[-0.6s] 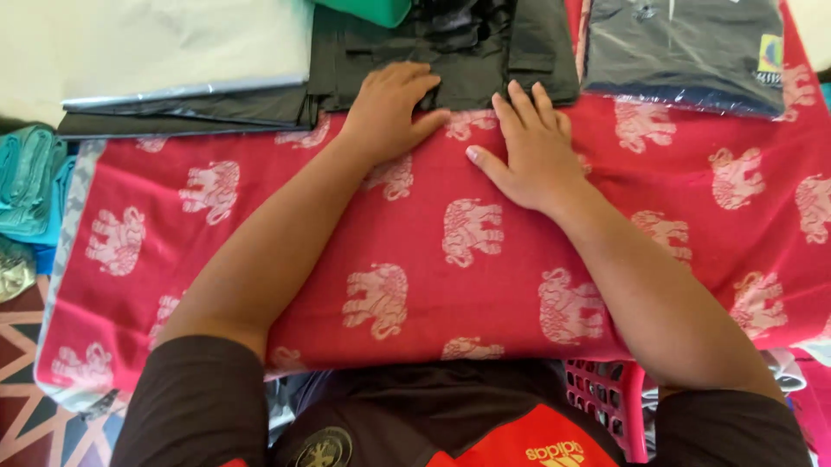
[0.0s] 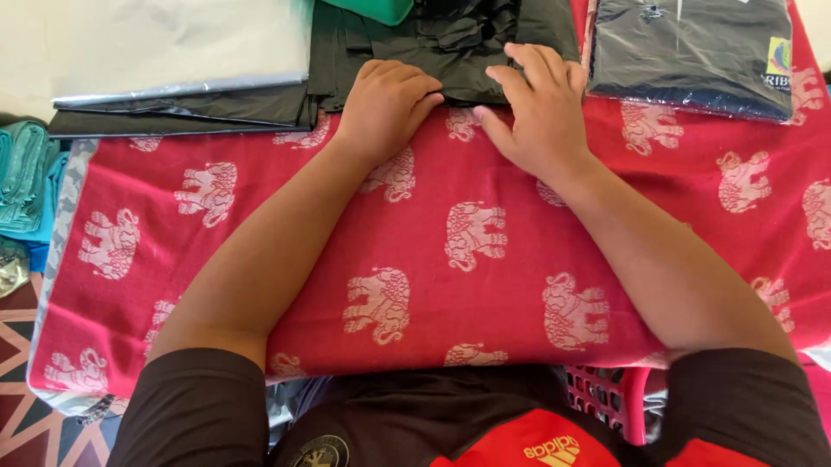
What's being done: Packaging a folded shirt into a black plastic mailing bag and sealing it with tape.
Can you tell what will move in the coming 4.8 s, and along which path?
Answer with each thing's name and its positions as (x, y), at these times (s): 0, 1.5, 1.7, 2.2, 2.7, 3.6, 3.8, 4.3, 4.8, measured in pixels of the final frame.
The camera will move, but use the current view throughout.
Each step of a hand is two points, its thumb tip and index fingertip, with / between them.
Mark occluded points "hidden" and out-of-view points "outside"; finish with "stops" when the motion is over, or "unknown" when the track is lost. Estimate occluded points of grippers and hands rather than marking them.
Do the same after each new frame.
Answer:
black plastic mailing bag: (448, 58) (451, 63) (453, 63) (452, 65) (450, 65) (450, 67) (452, 68) (451, 65) (461, 73)
left hand: (440, 97)/(438, 91) (422, 87)/(420, 84) (416, 92)/(419, 86) (419, 99)/(422, 94) (483, 157)/(469, 93) (486, 160)/(463, 105) (484, 162)/(463, 101) (480, 133)/(463, 131) (448, 108)/(449, 100)
right hand: (478, 114)/(493, 74) (485, 85)/(487, 78) (482, 90)/(481, 80) (488, 88)/(484, 92) (492, 80)/(488, 77) (488, 90)/(487, 96) (484, 92)/(481, 96) (497, 97)/(494, 90) (476, 98)/(489, 116)

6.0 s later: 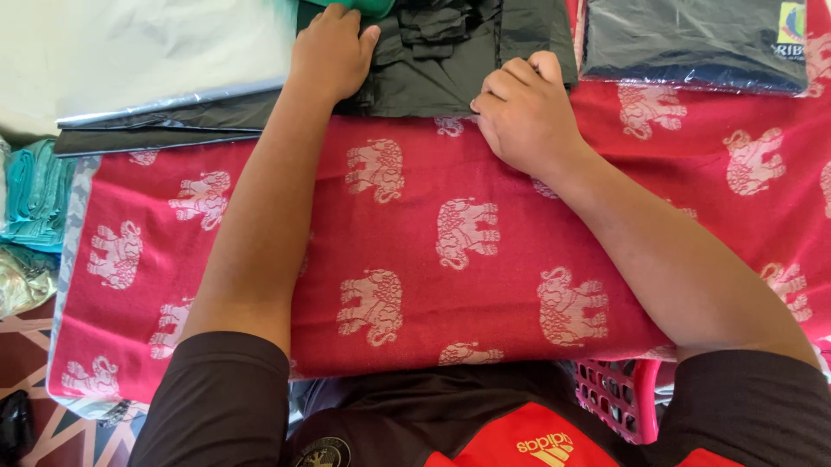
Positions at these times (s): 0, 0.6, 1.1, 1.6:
black plastic mailing bag: (439, 80) (446, 107) (463, 146) (459, 195)
left hand: (375, 26)/(359, 29) (372, 32)/(359, 9) (373, 33)/(356, 8) (426, 48)/(389, 90)
right hand: (487, 96)/(487, 114) (495, 153)/(505, 152) (486, 260)/(495, 262) (453, 223)/(441, 166)

